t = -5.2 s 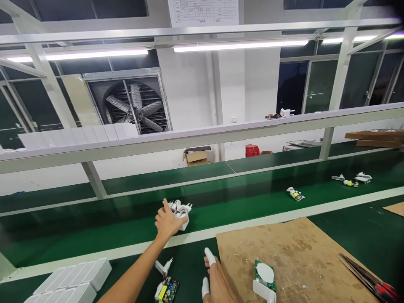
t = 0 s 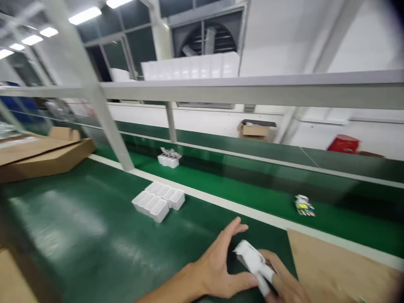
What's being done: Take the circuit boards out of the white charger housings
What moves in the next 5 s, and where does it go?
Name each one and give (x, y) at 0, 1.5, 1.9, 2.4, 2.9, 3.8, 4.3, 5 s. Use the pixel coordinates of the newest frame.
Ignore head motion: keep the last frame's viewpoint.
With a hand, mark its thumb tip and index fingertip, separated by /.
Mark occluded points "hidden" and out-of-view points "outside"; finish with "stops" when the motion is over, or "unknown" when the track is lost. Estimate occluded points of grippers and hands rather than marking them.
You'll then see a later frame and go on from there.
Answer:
white charger housing: hidden (253, 260) (256, 255) (260, 261) (259, 262) (276, 239) (289, 243) (289, 243)
circuit board with plug cap: hidden (254, 254) (260, 244) hidden hidden (278, 237) (291, 240) (291, 240)
circuit board with plug cap: (304, 206) (304, 206) (304, 206) (304, 206) (304, 206) (304, 206) (233, 181) (289, 271)
left hand: (254, 288)/(237, 220) (241, 246)/(247, 243) (258, 278)/(249, 231) (255, 270)/(253, 237) (255, 273)/(254, 237) (275, 255)/(270, 212) (237, 185)/(225, 171) (257, 273)/(266, 253)

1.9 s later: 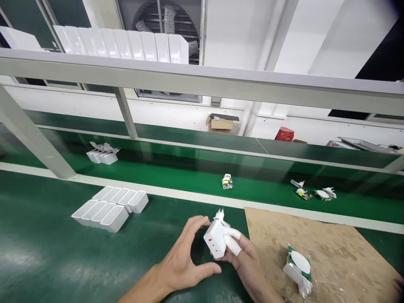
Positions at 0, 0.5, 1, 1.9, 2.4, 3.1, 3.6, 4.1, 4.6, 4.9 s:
white charger housing: (216, 239) (217, 244) (217, 245) (234, 220) (244, 221) stops
circuit board with plug cap: (219, 229) hidden hidden (235, 218) (245, 218) stops
circuit board with plug cap: (227, 182) (227, 182) (227, 182) (227, 182) (199, 175) (251, 251) (249, 294) (257, 299) (244, 237) (204, 221)
white charger housing: hidden hidden hidden hidden hidden (142, 200) (140, 205) (204, 241) (203, 235) (201, 237)
left hand: (216, 259)/(208, 219) (214, 254)/(210, 225) (215, 256)/(211, 224) (233, 234)/(229, 198) (202, 178)/(190, 166) (217, 255)/(225, 235) (153, 203)/(152, 206) (196, 218)/(202, 215) (201, 253)/(203, 211) (202, 249)/(202, 210)
right hand: (224, 238)/(217, 230) (225, 238)/(213, 236) (225, 239)/(216, 233) (218, 268)/(213, 258) unknown

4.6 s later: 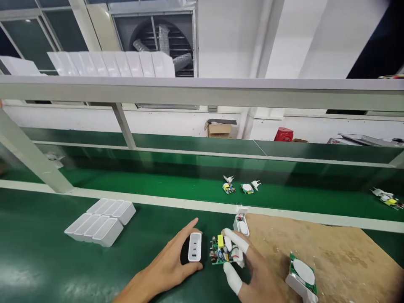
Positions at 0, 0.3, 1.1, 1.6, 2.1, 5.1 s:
circuit board with plug cap: (222, 249) (196, 248) (199, 253) (201, 252) (204, 253) (210, 252)
white charger housing: (195, 247) (194, 250) (193, 252) (195, 253) (197, 253) (208, 254)
left hand: (196, 266)/(197, 220) (196, 262)/(195, 220) (197, 260)/(196, 222) (199, 261)/(198, 223) (200, 261)/(199, 223) (192, 274)/(196, 221)
right hand: (232, 262)/(227, 232) (222, 268)/(213, 241) (225, 270)/(215, 239) (222, 268)/(215, 238) (223, 269)/(216, 237) (205, 275)/(199, 261)

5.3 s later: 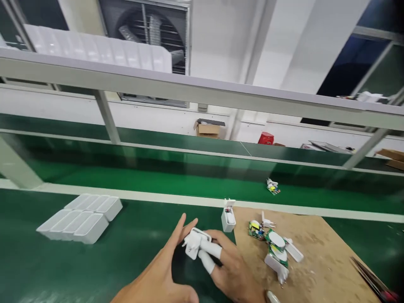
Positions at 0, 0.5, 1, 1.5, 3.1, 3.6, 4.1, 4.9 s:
circuit board with plug cap: (200, 237) (198, 247) (197, 246) hidden (224, 215) stops
white charger housing: (200, 241) (198, 250) (197, 250) (198, 254) (223, 220) stops
white charger housing: (114, 207) (114, 207) (114, 207) (114, 207) (130, 203) (201, 230) (202, 221) (204, 234)
circuit board with plug cap: (273, 187) (273, 187) (273, 187) (273, 187) (273, 187) (273, 187) (231, 171) (224, 278)
left hand: outside/(181, 216) (185, 257)/(180, 221) (188, 261)/(181, 219) (199, 270)/(187, 227) (135, 202)/(135, 207) (212, 187)/(213, 186) (220, 169)/(214, 168) (199, 256)/(208, 216)
right hand: (209, 253)/(198, 241) (202, 259)/(191, 243) (203, 256)/(194, 240) (207, 245)/(194, 249) (215, 258)/(200, 251) (213, 241)/(207, 233) (210, 226)/(211, 224) (224, 290)/(211, 252)

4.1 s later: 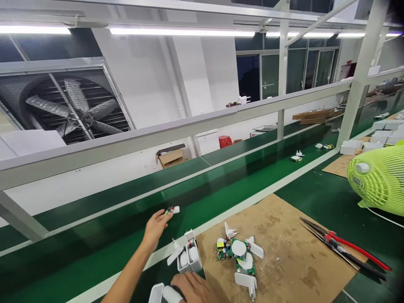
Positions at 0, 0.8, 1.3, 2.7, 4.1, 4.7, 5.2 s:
white charger housing: (157, 295) outside outside outside outside outside outside
circuit board with plug cap: (170, 211) outside outside outside outside outside outside
left hand: (172, 208)/(169, 209) outside/(156, 287) outside outside/(139, 299) outside/(129, 299) outside/(137, 301) outside/(134, 302)
right hand: (174, 290)/(173, 287) outside outside outside outside outside outside

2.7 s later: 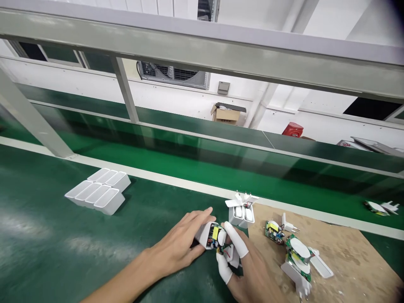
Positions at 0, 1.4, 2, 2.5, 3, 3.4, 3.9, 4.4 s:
white charger housing: (204, 234) (208, 238) (213, 239) (215, 240) (211, 240) (216, 239) (215, 241) (216, 232)
circuit board with plug cap: (217, 237) (209, 233) (213, 233) (214, 235) (209, 233) (212, 231) (216, 229) (220, 226)
left hand: (201, 241)/(212, 208) (208, 255)/(203, 201) (203, 237)/(208, 207) (209, 260)/(204, 205) (205, 240)/(205, 204) (213, 248)/(212, 215) (213, 251)/(215, 217) (218, 280)/(196, 199)
right hand: (228, 252)/(226, 224) (218, 249)/(206, 238) (218, 249)/(209, 230) (223, 252)/(212, 236) (217, 248)/(209, 230) (225, 239)/(211, 235) (225, 235)/(212, 229) (230, 247)/(223, 238)

